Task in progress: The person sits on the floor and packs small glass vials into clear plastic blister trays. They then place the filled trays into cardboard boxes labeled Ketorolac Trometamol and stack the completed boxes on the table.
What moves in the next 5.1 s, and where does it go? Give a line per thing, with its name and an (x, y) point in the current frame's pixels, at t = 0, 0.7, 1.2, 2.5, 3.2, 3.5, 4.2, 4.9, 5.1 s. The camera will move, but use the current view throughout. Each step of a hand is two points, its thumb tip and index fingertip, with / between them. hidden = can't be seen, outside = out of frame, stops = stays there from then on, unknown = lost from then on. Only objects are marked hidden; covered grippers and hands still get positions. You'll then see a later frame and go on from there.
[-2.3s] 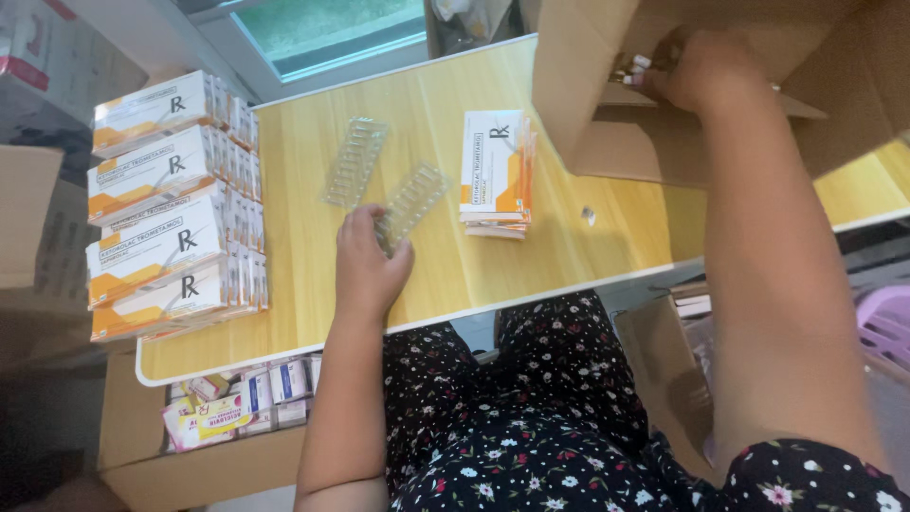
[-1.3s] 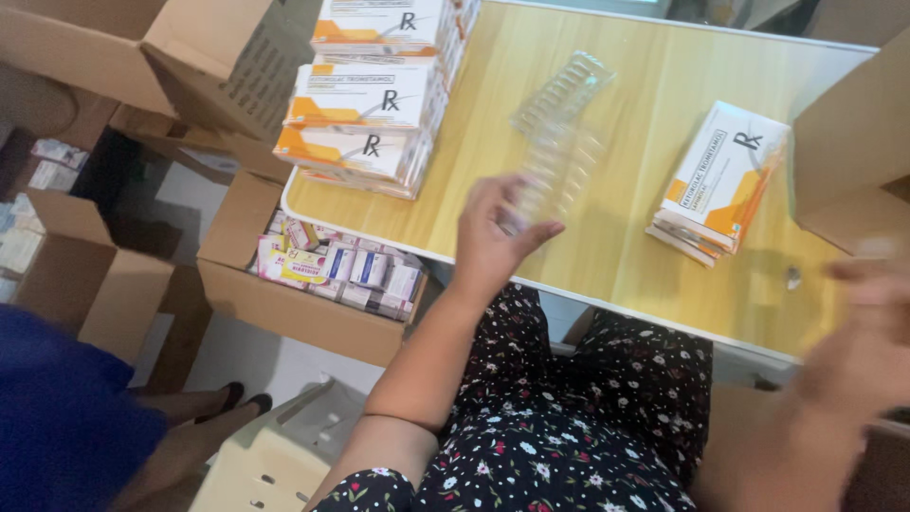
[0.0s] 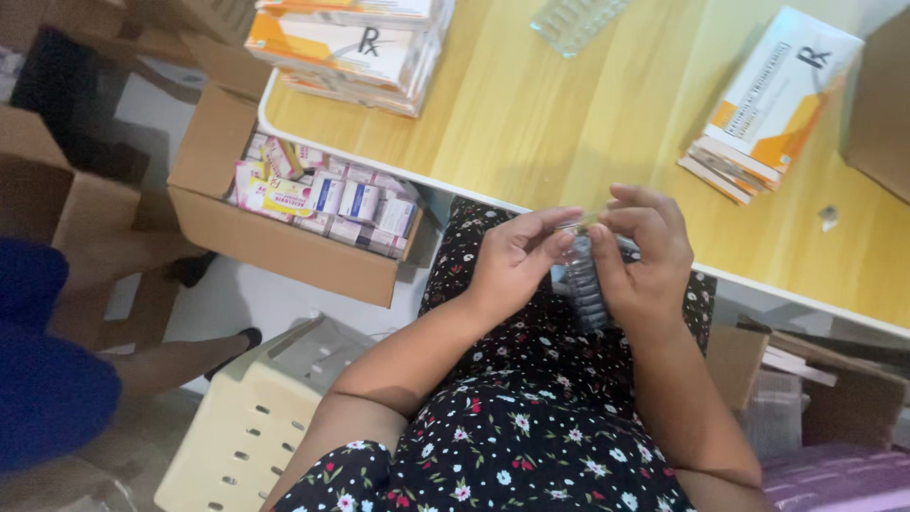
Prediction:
clear plastic blister tray: (583, 277) (620, 300) (694, 58) (816, 10) (812, 38) (795, 51) (799, 15) (781, 48) (781, 44)
amber glass vial: (580, 232) (594, 247) hidden (718, 2) (720, 18) (718, 25) outside (710, 14) (707, 10)
amber glass vial: hidden hidden hidden hidden hidden outside outside (724, 17) (722, 14)
left hand: (570, 235)/(581, 212) (579, 234)/(586, 223) (655, 44)/outside (712, 18)/outside (713, 30)/outside (714, 37)/outside (736, 24)/outside (715, 38)/outside (710, 35)/outside
right hand: (598, 228)/(612, 222) (717, 256)/(749, 233) outside outside outside outside outside outside outside

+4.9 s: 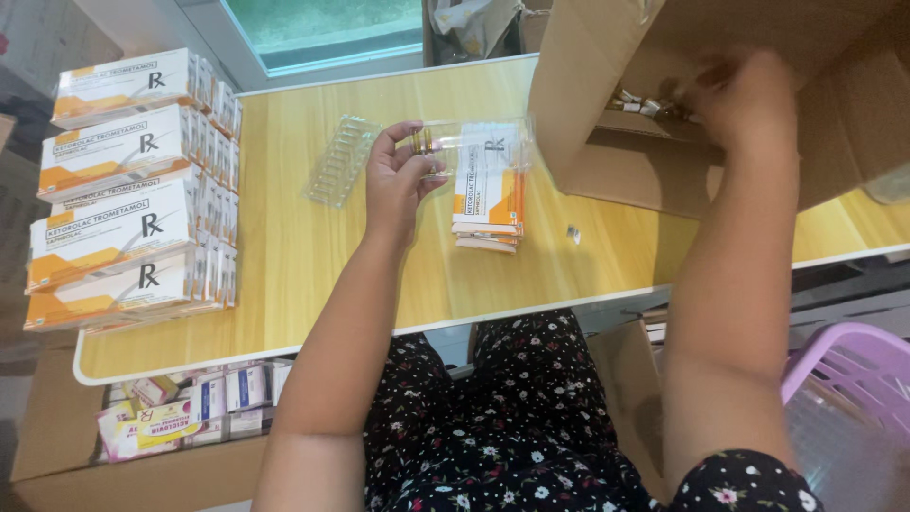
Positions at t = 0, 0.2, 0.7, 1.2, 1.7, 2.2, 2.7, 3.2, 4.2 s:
amber glass vial: hidden hidden hidden (713, 51) (456, 156) (451, 154) (452, 155) (439, 154) (431, 150)
left hand: (429, 159)/(417, 128) (426, 158)/(415, 129) (437, 151)/(423, 130) (448, 159)/(437, 130) (445, 154)/(441, 126) (469, 176)/(456, 124) (469, 180)/(450, 123) (447, 158)/(432, 127) (439, 158)/(426, 127)
right hand: (683, 95)/(705, 70) (663, 126)/(672, 105) (665, 104)/(681, 99) (718, 49)/(721, 51) (469, 147)/(476, 130) (452, 155)/(478, 125) (478, 161)/(497, 134) (651, 93)/(649, 70) (570, 123)/(583, 95)

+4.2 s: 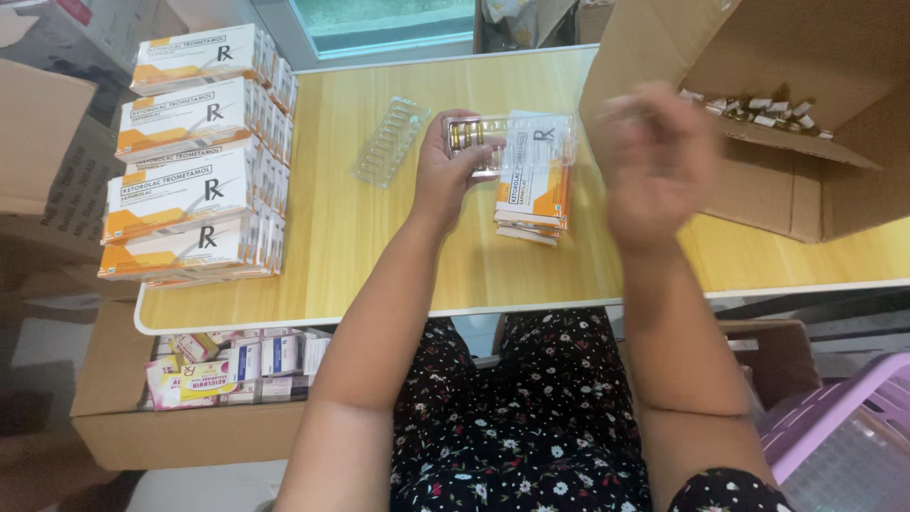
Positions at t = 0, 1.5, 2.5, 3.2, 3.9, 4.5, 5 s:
clear plastic blister tray: (509, 144) (510, 139) (509, 139) (499, 142) (487, 130) (482, 122) (481, 122)
amber glass vial: (455, 141) (462, 136) (454, 141) (448, 145) (434, 136) (429, 140) (426, 140)
amber glass vial: (466, 141) (473, 136) (466, 141) (460, 144) (444, 133) (440, 136) (437, 137)
amber glass vial: (478, 141) (484, 136) (478, 139) (471, 143) (455, 132) (451, 133) (448, 135)
amber glass vial: (620, 104) (496, 138) (490, 139) (482, 143) (465, 130) stops
left hand: (486, 149)/(475, 118) (488, 145)/(482, 113) (493, 148)/(473, 118) (488, 149)/(469, 118) (470, 141)/(452, 113) (465, 137)/(443, 110) (462, 130)/(440, 108)
right hand: (629, 119)/(647, 90) (501, 157)/(511, 115) (711, 118)/(716, 104) (707, 120)/(722, 109) unknown

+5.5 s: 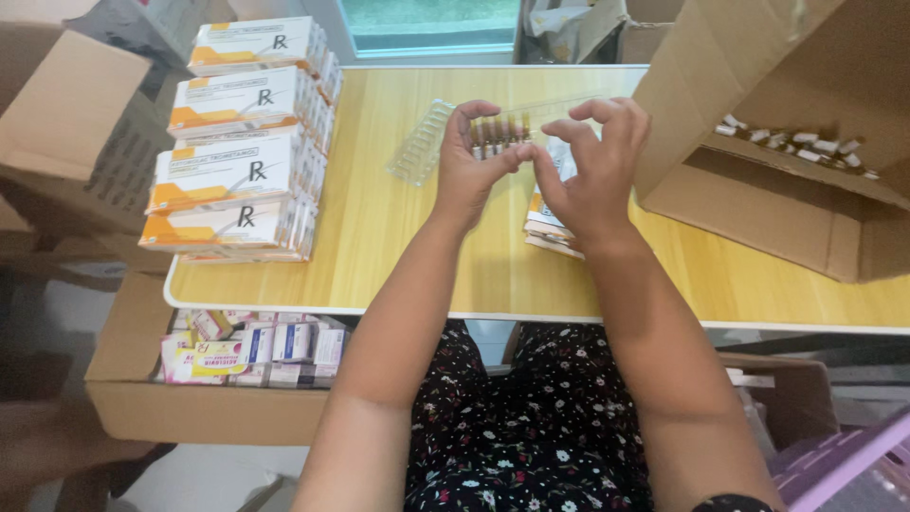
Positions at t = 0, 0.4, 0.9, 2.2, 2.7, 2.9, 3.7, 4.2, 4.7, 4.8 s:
clear plastic blister tray: (529, 131) (535, 135) (547, 144) (529, 143) (524, 132) (528, 131) (515, 129) stops
amber glass vial: (526, 134) (527, 139) (538, 146) (520, 144) (518, 134) stops
amber glass vial: hidden hidden hidden (538, 143) (534, 133) (533, 132) (520, 131) (522, 134) stops
left hand: (524, 149)/(493, 109) (524, 152)/(496, 116) (534, 159)/(511, 121) (519, 151)/(493, 117) (513, 145)/(486, 114) (514, 147)/(487, 112) (494, 139)/(477, 112) (492, 143)/(480, 117) (499, 147)/(486, 118) (507, 145)/(485, 116)
right hand: (536, 146)/(550, 131) (631, 171)/(642, 170) (792, 131)/(793, 118) (539, 148)/(544, 126) (527, 148)/(546, 90) (534, 151)/(601, 61) (662, 139)/(689, 124) (786, 136)/(816, 128) (819, 129)/(839, 121) (881, 130)/(894, 122)

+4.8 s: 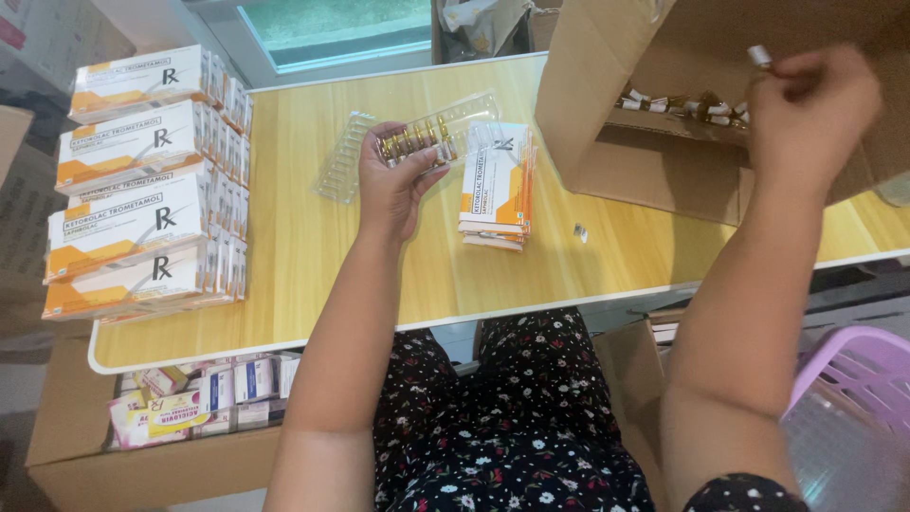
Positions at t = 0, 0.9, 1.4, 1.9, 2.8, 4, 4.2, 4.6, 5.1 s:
clear plastic blister tray: (438, 134) (424, 132) (431, 130) (427, 131) (432, 131) (409, 107) (411, 114) (422, 122) (414, 119)
amber glass vial: (388, 149) (375, 148) (378, 147) (378, 146) (382, 146) (362, 137) (362, 143) (366, 145) (355, 129)
amber glass vial: (400, 146) (387, 144) (390, 143) (388, 143) (393, 142) (373, 131) (373, 137) (379, 141) (367, 127)
amber glass vial: (409, 144) (398, 140) (401, 139) (398, 140) (404, 139) (383, 126) (383, 132) (391, 137) (380, 126)
amber glass vial: (421, 142) (411, 137) (414, 136) (409, 138) (417, 136) (394, 120) (395, 126) (403, 133) (393, 124)
amber glass vial: (434, 141) (423, 135) (426, 134) (421, 135) (428, 134) (406, 116) (406, 122) (413, 130) (406, 123)
amber glass vial: (446, 138) (436, 130) (438, 130) (432, 131) (439, 130) (418, 111) (417, 116) (425, 126) (418, 121)
amber glass vial: (764, 60) (446, 127) (450, 127) (444, 125) (450, 128) (428, 105) (429, 110) (437, 122) (431, 120)
amber glass vial: hidden hidden hidden hidden hidden (433, 98) (435, 105) (449, 117) (444, 118)
left hand: (428, 152)/(401, 127) (421, 147)/(384, 119) (422, 147)/(388, 119) (406, 144)/(386, 122) (413, 149)/(395, 121) (392, 138)/(369, 113) (392, 140)/(369, 114) (398, 148)/(374, 115) (415, 152)/(394, 100)
right hand: (764, 85)/(774, 76) (438, 133)/(446, 82) (442, 133)/(475, 53) (464, 136)/(474, 99) (624, 95)/(637, 78) (436, 114)/(442, 108) (444, 122)/(446, 114) (452, 128)/(480, 80) (450, 132)/(473, 83)

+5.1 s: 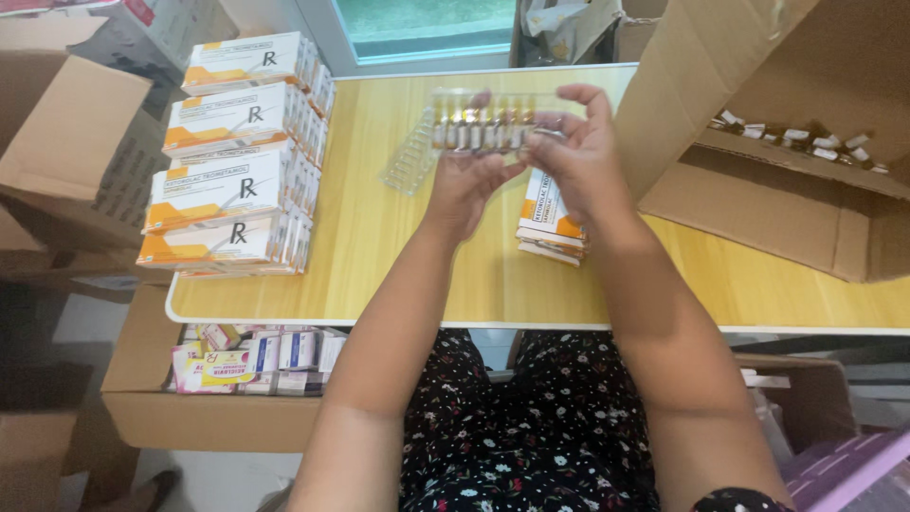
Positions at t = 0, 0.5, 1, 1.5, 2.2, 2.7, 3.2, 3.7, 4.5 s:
clear plastic blister tray: (498, 121) (464, 132) (471, 135) (464, 137) (454, 137) (457, 137) (457, 137) (467, 137) (458, 133)
amber glass vial: (439, 124) (413, 131) (416, 130) (409, 137) (399, 141) (402, 136) (402, 133) (414, 132) (404, 130)
amber glass vial: (451, 124) (425, 132) (429, 131) (421, 138) (411, 141) (413, 137) (414, 135) (427, 134) (416, 132)
amber glass vial: (464, 124) (436, 133) (440, 134) (432, 138) (422, 141) (426, 138) (427, 136) (438, 135) (428, 133)
amber glass vial: (476, 124) (449, 133) (452, 135) (446, 138) (435, 140) (439, 139) (440, 138) (451, 138) (441, 134)
amber glass vial: (489, 124) (461, 133) (465, 137) (459, 138) (447, 140) (452, 140) (453, 138) (464, 139) (453, 135)
amber glass vial: (502, 124) (474, 133) (478, 137) (470, 137) (460, 138) (464, 140) (466, 139) (476, 140) (467, 135)
amber glass vial: (515, 124) (485, 134) (491, 137) (483, 136) (472, 136) (477, 141) (479, 139) (489, 141) (480, 135)
amber glass vial: (528, 124) (498, 135) (504, 138) (496, 136) (485, 135) (490, 139) (492, 139) (502, 140) (493, 134)
amber glass vial: hidden hidden hidden (765, 90) (501, 139) (500, 139) (504, 139) (514, 141) (506, 135)
left hand: (494, 153)/(480, 100) (488, 139)/(489, 125) (501, 151)/(490, 125) (494, 148)/(482, 125) (482, 145)/(470, 123) (502, 157)/(471, 114) (502, 160)/(476, 119) (511, 163)/(488, 121) (502, 157)/(475, 114)
right hand: (532, 139)/(563, 92) (656, 152)/(705, 135) (728, 110)/(749, 91) (782, 96)/(794, 84) (508, 126)/(521, 119) (500, 135)/(510, 117) (665, 138)/(674, 133) (715, 133)/(732, 118) (886, 108)/(893, 100)

